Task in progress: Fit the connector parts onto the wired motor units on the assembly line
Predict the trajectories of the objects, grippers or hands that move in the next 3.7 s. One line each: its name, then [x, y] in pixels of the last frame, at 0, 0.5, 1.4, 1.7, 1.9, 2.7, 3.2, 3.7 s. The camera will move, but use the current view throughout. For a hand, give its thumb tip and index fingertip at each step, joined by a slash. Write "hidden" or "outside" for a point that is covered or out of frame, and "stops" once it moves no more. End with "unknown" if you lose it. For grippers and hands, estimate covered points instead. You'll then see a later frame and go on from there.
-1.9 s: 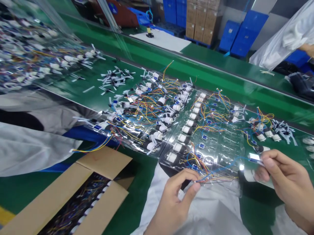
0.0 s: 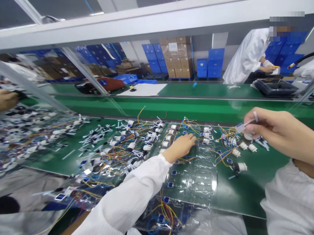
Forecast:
white and black wired motor unit: [248, 135] [240, 141] [210, 135] [199, 138] [196, 139] [208, 145] [205, 147] [204, 148]
left hand: [193, 143]/[194, 144] [192, 141]/[198, 136] [194, 141]/[195, 141] [188, 139]/[192, 137] [191, 145]/[193, 140] [195, 142]/[194, 143] [189, 134]/[189, 135] [183, 133]/[184, 136]
right hand: [245, 125]/[249, 129] [236, 128]/[240, 133] [205, 125]/[206, 128] [193, 129]/[197, 130] [190, 129]/[195, 129] [212, 137]/[212, 138] [209, 148]/[207, 141] [209, 151]/[204, 141]

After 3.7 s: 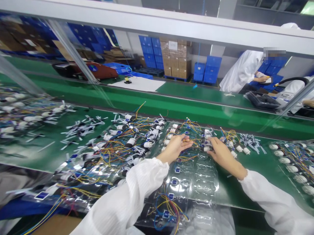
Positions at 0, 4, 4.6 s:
black connector with clear tubes: hidden [259, 166] [211, 199]
left hand: [188, 133]/[189, 135] outside [167, 229]/outside
right hand: [210, 152]/[206, 142] [275, 162]/[266, 161] [203, 205]/[210, 196]

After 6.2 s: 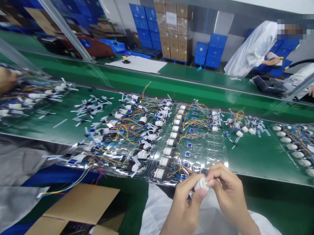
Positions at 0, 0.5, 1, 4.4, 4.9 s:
white and black wired motor unit: [202, 185] [196, 184] [202, 184] [201, 196] [217, 227]
black connector with clear tubes: [210, 180] [203, 181] [206, 181] [225, 191] [218, 209]
left hand: [206, 185]/[209, 183] [199, 185]/[205, 186] [203, 188]/[205, 177] unknown
right hand: [209, 179]/[207, 186] [204, 180]/[202, 184] [211, 177]/[206, 186] [240, 193]/[235, 187] [217, 213]/[212, 212]

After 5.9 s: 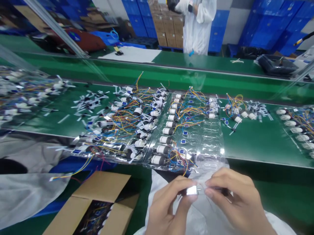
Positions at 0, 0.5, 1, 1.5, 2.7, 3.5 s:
black connector with clear tubes: [218, 190] [214, 189] [213, 189] [211, 188] [212, 186] [245, 112]
left hand: [194, 190]/[199, 191] [196, 188]/[201, 190] [195, 187]/[201, 192] [196, 187]/[201, 189] [199, 190]/[205, 189] [200, 112]/[199, 121]
right hand: [206, 191]/[203, 191] [206, 191]/[202, 192] [204, 192]/[200, 194] [204, 188]/[198, 191] [206, 189]/[204, 197] [248, 98]/[245, 107]

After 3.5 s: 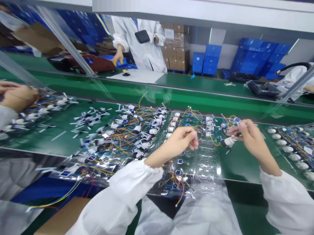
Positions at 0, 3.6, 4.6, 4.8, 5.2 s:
white and black wired motor unit: [228, 142] [208, 141] stops
white and black wired motor unit: hidden hidden [251, 198] [242, 207] [209, 199]
black connector with clear tubes: [237, 134] [214, 140] stops
right hand: [239, 121]/[238, 128] [265, 106]/[261, 107] unknown

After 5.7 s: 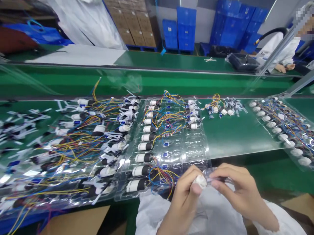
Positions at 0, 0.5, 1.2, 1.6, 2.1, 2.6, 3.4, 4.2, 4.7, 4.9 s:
white and black wired motor unit: [200, 183] [206, 181] [202, 185] [208, 186] [213, 185] [216, 174] [223, 183] hidden hidden hidden
black connector with clear tubes: [211, 179] [216, 176] [212, 178] [215, 184] [220, 186] [232, 169] [237, 168] [218, 175] [214, 174] [211, 173]
left hand: [198, 185]/[203, 194] [203, 175]/[206, 192] [196, 170]/[200, 181] [203, 171]/[206, 194] [210, 181]/[209, 187] [204, 172]/[208, 164] [203, 170]/[201, 161] [200, 177]/[207, 173] [198, 176]/[208, 175] [199, 175]/[203, 174]
right hand: [211, 184]/[208, 181] [211, 179]/[210, 183] [207, 179]/[207, 184] [217, 182]/[211, 190] [216, 186]/[217, 198] [229, 171]/[232, 167] [232, 171]/[231, 169] [211, 177]/[206, 177] [210, 175]/[204, 178] [209, 174]/[204, 179]

